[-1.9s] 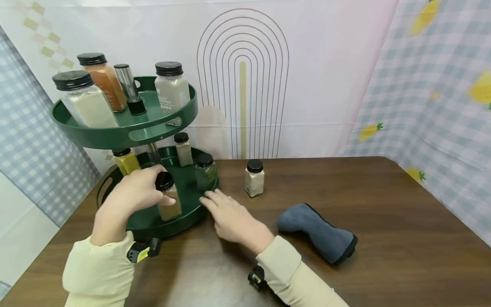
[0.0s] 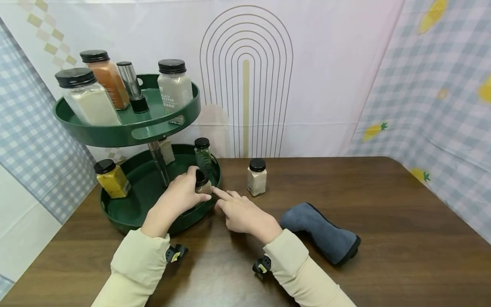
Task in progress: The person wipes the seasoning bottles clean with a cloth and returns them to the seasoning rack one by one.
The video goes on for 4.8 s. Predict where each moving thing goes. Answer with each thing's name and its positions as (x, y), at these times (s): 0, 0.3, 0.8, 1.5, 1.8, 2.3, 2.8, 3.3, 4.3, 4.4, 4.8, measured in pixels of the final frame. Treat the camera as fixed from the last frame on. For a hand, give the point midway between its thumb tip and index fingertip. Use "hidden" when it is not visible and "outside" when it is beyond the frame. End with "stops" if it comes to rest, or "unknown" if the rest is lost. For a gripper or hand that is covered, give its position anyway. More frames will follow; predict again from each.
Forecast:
cream spice jar with black lid: (257, 177) (257, 177) (257, 177) (257, 177) (257, 177) (258, 177) (259, 183) (266, 205) (272, 223) stops
blue-gray cloth: (322, 232) (322, 232) (322, 232) (309, 230) (305, 230) (305, 228) (295, 224) (304, 191) (292, 206) (293, 206) (301, 210)
left hand: (205, 181) (205, 179) (224, 165) (254, 174) (252, 177) (255, 175) (257, 179) (265, 195) (278, 219) (279, 221) (278, 223)
right hand: (225, 213) (224, 211) (262, 190) (302, 223) (301, 224) (301, 221) (289, 207) (299, 171) (290, 196) (291, 195) (296, 193)

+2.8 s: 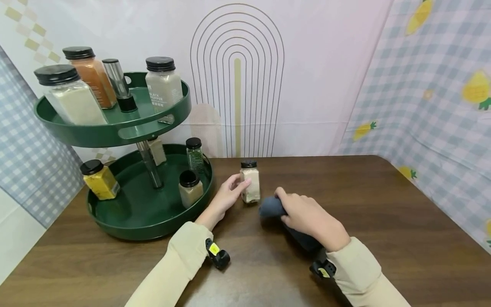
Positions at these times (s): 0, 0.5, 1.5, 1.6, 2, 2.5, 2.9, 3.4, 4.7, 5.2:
cream spice jar with black lid: (250, 182) (256, 206) (261, 226) (263, 227) (263, 226) (263, 223) (261, 226) (263, 223) (258, 219) (260, 223)
blue-gray cloth: (287, 223) (296, 191) (284, 206) (285, 206) (293, 209) (307, 206) (291, 215) (301, 216) (298, 205) (293, 216)
left hand: (250, 178) (257, 194) (270, 218) (271, 220) (270, 223) (270, 222) (269, 219) (268, 220) (264, 214) (267, 216)
right hand: (282, 206) (290, 170) (282, 195) (283, 194) (288, 192) (301, 190) (282, 197) (295, 199) (295, 193) (284, 198)

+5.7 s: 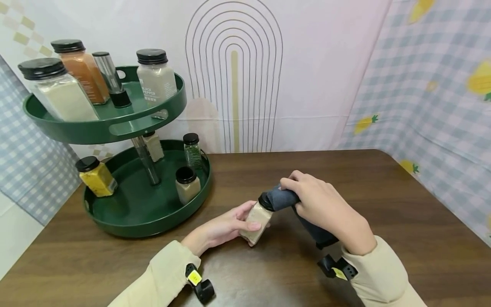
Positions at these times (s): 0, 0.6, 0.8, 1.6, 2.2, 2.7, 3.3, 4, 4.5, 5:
blue-gray cloth: (298, 214) (285, 199) (279, 204) (294, 207) (284, 208) (301, 215) (285, 213) (294, 219) (300, 219) (305, 213)
right hand: (293, 196) (280, 186) (276, 195) (297, 200) (277, 192) (290, 196) (279, 197) (285, 198) (291, 200) (301, 200)

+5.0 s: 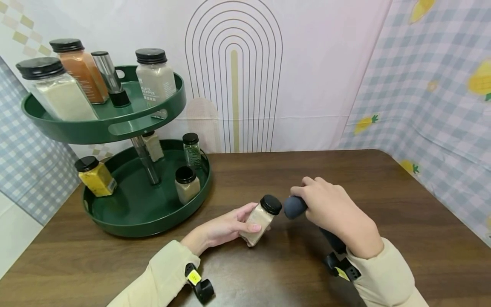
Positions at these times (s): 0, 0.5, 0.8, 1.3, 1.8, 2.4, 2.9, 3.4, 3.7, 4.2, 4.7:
cream spice jar with black lid: (260, 220) (257, 224) (257, 222) (259, 219) (253, 211) (253, 211) (253, 211) (256, 209) stops
blue-gray cloth: (305, 213) (282, 209) (290, 214) (296, 212) (300, 211) (271, 216) (269, 215) (275, 212) (278, 214) (291, 221) (286, 208)
left hand: (266, 217) (266, 213) (267, 216) (266, 215) (257, 205) stops
right hand: (301, 200) (276, 195) (283, 198) (296, 200) (295, 197) (265, 191) (265, 190) (271, 193) (275, 198) (289, 209) (276, 190)

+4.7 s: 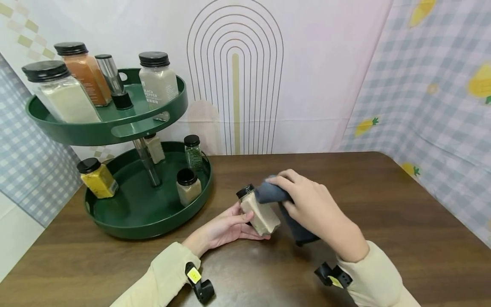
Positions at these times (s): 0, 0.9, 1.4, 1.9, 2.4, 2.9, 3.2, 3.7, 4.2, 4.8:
cream spice jar with black lid: (259, 211) (255, 209) (259, 212) (249, 201) (254, 208) (259, 211) (258, 214) (255, 210) (256, 208) (259, 214)
blue-gray cloth: (287, 210) (290, 220) (281, 199) (271, 215) (289, 223) (285, 205) (272, 205) (281, 218) (297, 229) (272, 205)
right hand: (277, 192) (289, 216) (283, 197) (275, 211) (290, 220) (281, 187) (272, 197) (282, 211) (295, 219) (272, 197)

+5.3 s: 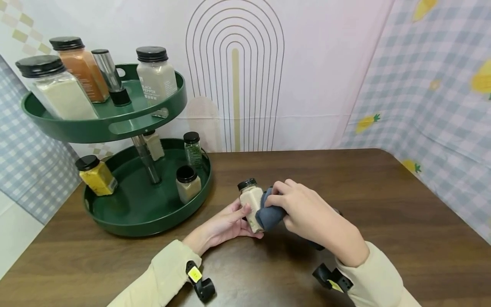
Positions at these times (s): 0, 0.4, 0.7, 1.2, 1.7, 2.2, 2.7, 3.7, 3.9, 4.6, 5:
cream spice jar with black lid: (252, 204) (255, 204) (257, 204) (257, 204) (257, 206) (258, 208) (259, 212) (260, 199) (259, 199) (250, 197) (257, 208)
blue-gray cloth: (273, 213) (288, 230) (292, 204) (274, 210) (285, 232) (291, 204) (284, 210) (288, 226) (271, 232) (289, 214) (274, 204)
right hand: (280, 209) (289, 221) (290, 196) (277, 204) (288, 225) (284, 187) (280, 197) (284, 220) (272, 222) (278, 198) (271, 192)

